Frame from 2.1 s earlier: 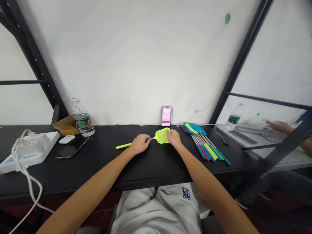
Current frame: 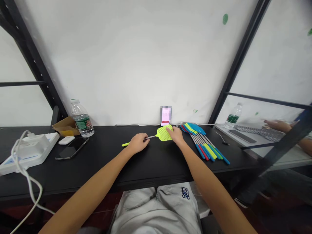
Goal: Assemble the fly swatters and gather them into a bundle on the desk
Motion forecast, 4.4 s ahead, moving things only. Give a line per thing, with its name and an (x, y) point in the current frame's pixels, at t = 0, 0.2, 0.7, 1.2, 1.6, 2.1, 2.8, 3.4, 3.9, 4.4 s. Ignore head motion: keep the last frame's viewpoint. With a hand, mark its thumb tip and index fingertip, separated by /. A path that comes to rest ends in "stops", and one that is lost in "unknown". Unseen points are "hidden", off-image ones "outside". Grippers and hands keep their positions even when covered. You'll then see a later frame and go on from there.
neon yellow fly swatter: (153, 136) (156, 135) (160, 131) (162, 132) (164, 131) (164, 131) (165, 132) (164, 132) (164, 132) (162, 133)
left hand: (149, 140)/(147, 141) (149, 138)/(147, 141) (152, 137)/(152, 141) (155, 137)/(154, 141) (153, 136)/(152, 140) (151, 138)/(150, 141) stops
right hand: (167, 128)/(169, 133) (173, 126)/(175, 130) (160, 129)/(161, 138) (161, 126)/(167, 135) (168, 123)/(172, 132) (168, 125)/(172, 133) (173, 124)/(175, 130) (171, 125)/(173, 132) (171, 126)/(173, 133) (167, 127)/(169, 134)

